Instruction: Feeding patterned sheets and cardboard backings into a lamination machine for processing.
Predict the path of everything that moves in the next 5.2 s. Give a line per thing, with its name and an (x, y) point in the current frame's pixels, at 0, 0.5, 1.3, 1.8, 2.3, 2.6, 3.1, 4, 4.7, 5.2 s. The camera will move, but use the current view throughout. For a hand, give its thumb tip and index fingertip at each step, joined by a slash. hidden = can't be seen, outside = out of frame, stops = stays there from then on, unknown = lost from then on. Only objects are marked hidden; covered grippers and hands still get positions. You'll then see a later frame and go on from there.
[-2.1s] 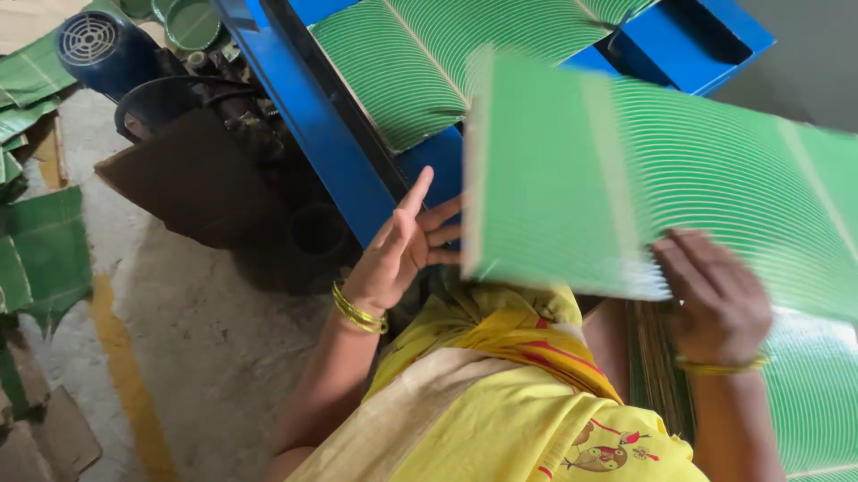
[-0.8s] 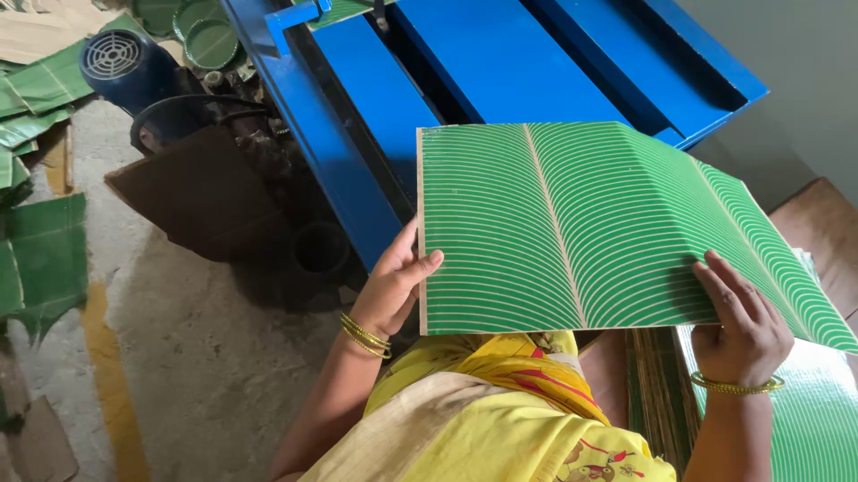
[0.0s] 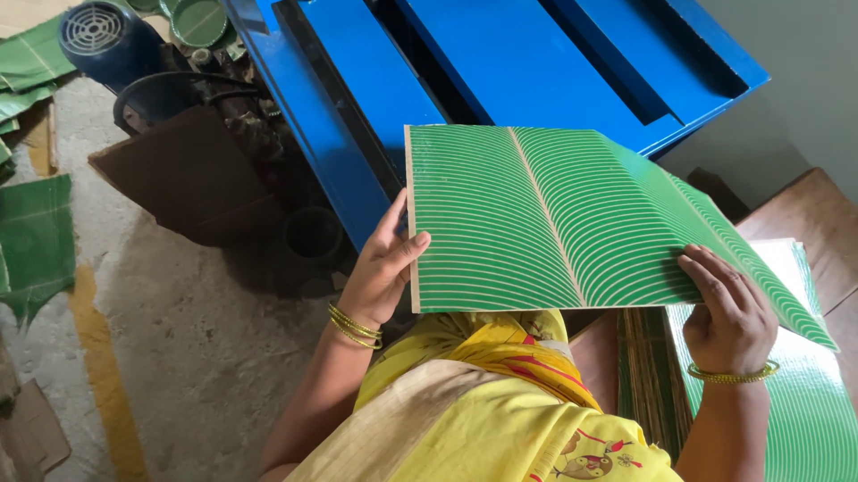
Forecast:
green leaf-patterned sheet: (617, 221) (629, 216) (480, 75) (460, 67) (444, 39) (487, 31) (487, 31) (487, 31) hidden hidden
green leaf-patterned sheet: (798, 402) (798, 402) (798, 402) (798, 402) (798, 402) (737, 276) (759, 160) (476, 50) (467, 37) (474, 44)
left hand: (424, 235)/(414, 190) (379, 206)/(371, 180) (385, 142)/(353, 92) (386, 169)/(387, 140) (400, 168)/(399, 139) (457, 179)/(470, 153) (477, 162)/(487, 129) (363, 193)/(355, 155) (361, 166)/(358, 132) (366, 168)/(364, 133)
right hand: (716, 295)/(686, 257) (750, 294)/(730, 252) (564, 107)/(537, 82) (536, 136)/(505, 106) (603, 236)/(646, 204) (641, 297)/(678, 273) (730, 226)/(729, 202) (601, 186)/(586, 148) (608, 181)/(588, 147) (608, 182)/(592, 155)

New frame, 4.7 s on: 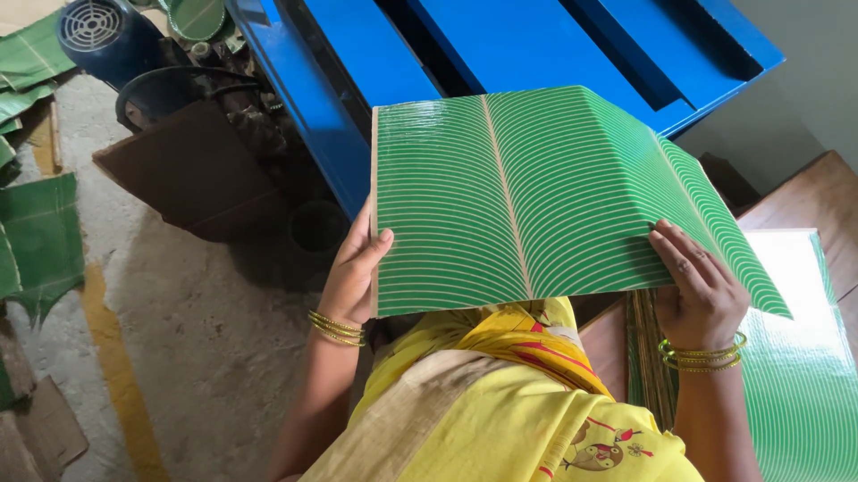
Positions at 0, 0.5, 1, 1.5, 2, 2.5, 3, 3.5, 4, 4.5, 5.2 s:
green leaf-patterned sheet: (583, 201) (589, 207) (604, 197) (631, 200) (645, 197) (652, 224) (668, 233) stops
left hand: (390, 232)/(386, 186) (395, 234)/(392, 188) (407, 235)/(396, 187) (427, 272)/(412, 191) (437, 281)/(421, 189) (454, 291)/(448, 204) (488, 323)/(461, 233) (481, 321)/(460, 229) stops
right hand: (673, 271)/(653, 231) (675, 273)/(657, 240) (698, 281)/(677, 234) (738, 290)/(710, 245) (741, 301)/(723, 251) (784, 311)/(762, 262) (785, 306)/(776, 264) (784, 317)/(771, 267) (790, 315)/(774, 268) (789, 315)/(776, 267) (795, 310)/(775, 264)

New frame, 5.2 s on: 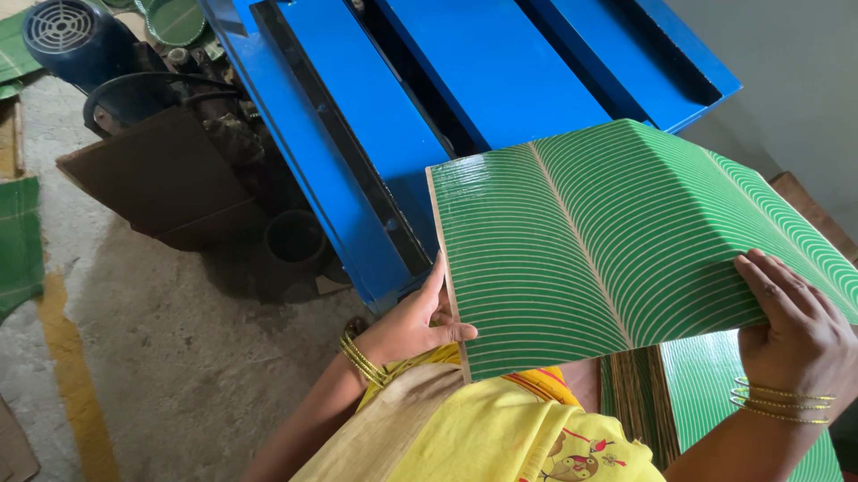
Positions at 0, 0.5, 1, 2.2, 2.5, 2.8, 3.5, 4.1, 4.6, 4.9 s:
green leaf-patterned sheet: (643, 241) (643, 241) (640, 243) (620, 202) (648, 222) (700, 281) (714, 298) (702, 289) (704, 292) (713, 303)
left hand: (474, 334)/(444, 243) (473, 332)/(447, 242) (468, 326)/(447, 235) (422, 316)/(375, 228) (423, 317)/(378, 231) (457, 324)/(433, 235) (459, 338)/(441, 241) (461, 337)/(438, 239) (462, 340)/(436, 238) (462, 345)/(437, 241)
right hand: (766, 305)/(743, 263) (764, 303)/(743, 262) (754, 301)/(735, 263) (674, 220)/(650, 165) (685, 250)/(680, 197) (772, 312)/(748, 270) (789, 311)/(769, 270) stops

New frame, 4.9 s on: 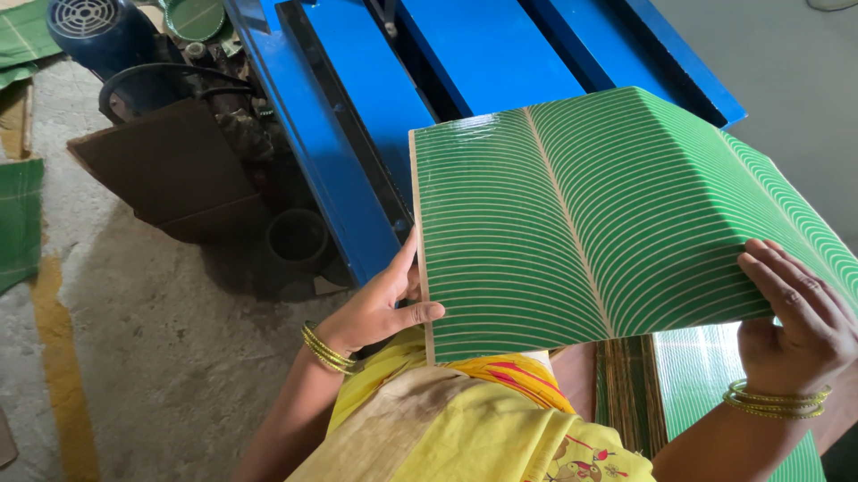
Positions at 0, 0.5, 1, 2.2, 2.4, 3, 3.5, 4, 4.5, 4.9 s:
green leaf-patterned sheet: (643, 218) (647, 215) (642, 193) (512, 101) (538, 115) (548, 94) stops
green leaf-patterned sheet: (697, 382) (697, 382) (697, 382) (697, 382) (697, 382) (697, 382) (792, 396) (784, 251) (641, 228) (635, 222)
left hand: (442, 313)/(427, 216) (441, 310)/(426, 216) (436, 288)/(416, 207) (422, 206)/(415, 173) (429, 237)/(436, 206) (443, 260)/(479, 234) (473, 283)/(496, 252) (469, 251)/(473, 216) (437, 243)/(450, 217) (444, 240)/(455, 216)
right hand: (770, 296)/(749, 257) (761, 302)/(737, 258) (755, 283)/(726, 241) (554, 149)/(527, 126) (580, 182)/(555, 153) (631, 390)/(701, 373) (678, 382)/(691, 361) (728, 320)/(703, 288) (693, 301)/(677, 269) (740, 302)/(733, 273)

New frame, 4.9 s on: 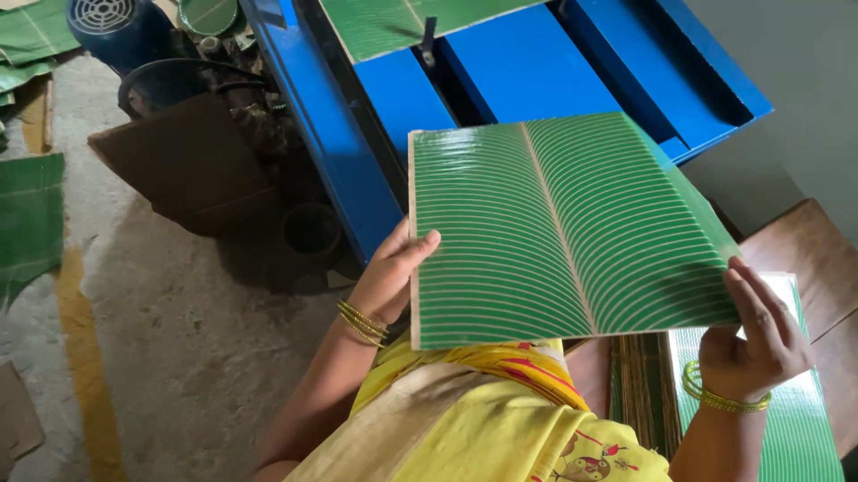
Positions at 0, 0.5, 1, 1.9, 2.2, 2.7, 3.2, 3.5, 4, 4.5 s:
green leaf-patterned sheet: (603, 228) (637, 225) (590, 209) (600, 240) (586, 141) (488, 61) (532, 89) stops
green leaf-patterned sheet: (791, 415) (791, 415) (791, 415) (791, 415) (791, 415) (791, 415) (791, 415) (791, 415) (830, 352) (819, 355)
left hand: (434, 235)/(447, 210) (415, 225)/(411, 183) (441, 241)/(435, 197) (375, 215)/(362, 211) (353, 242)/(335, 222) (339, 247)/(330, 228) (329, 258)/(312, 227) (319, 259)/(295, 230) (351, 228)/(334, 194) (368, 222)/(357, 204)
right hand: (738, 302)/(731, 271) (728, 293)/(704, 265) (733, 295)/(708, 261) (765, 291)/(715, 251) (725, 170)/(694, 153) (527, 130)/(494, 113) (579, 200)/(573, 171) (650, 322)/(696, 278) (676, 358)/(686, 357) (683, 358)/(683, 355)

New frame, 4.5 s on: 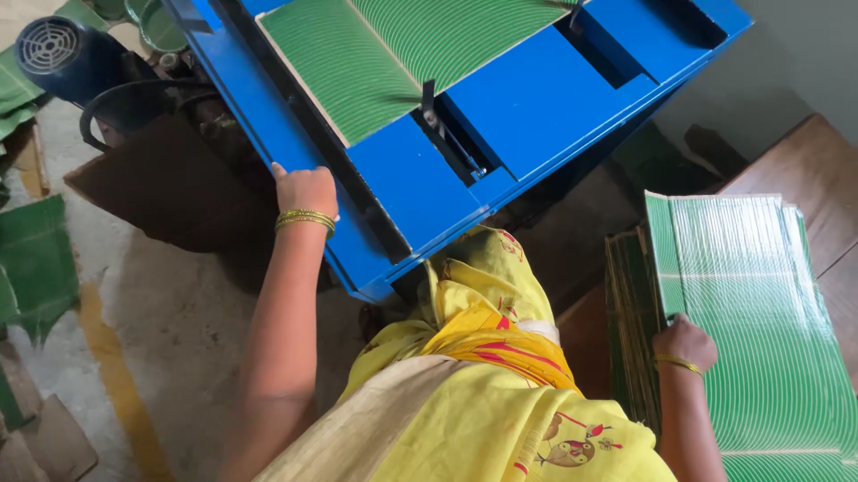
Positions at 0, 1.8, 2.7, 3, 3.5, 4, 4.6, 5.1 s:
green leaf-patterned sheet: (751, 341) hidden (361, 26) outside outside outside stops
green leaf-patterned sheet: hidden (713, 307) (713, 307) (713, 307) (713, 307) (713, 307) (769, 257) (589, 56)
left hand: (333, 210)/(320, 192) (334, 196)/(332, 193) (333, 207)/(318, 178) (330, 208)/(315, 182) (321, 211)/(303, 181) (309, 200)/(286, 159) (358, 140)/(341, 92) (361, 174)/(348, 140)

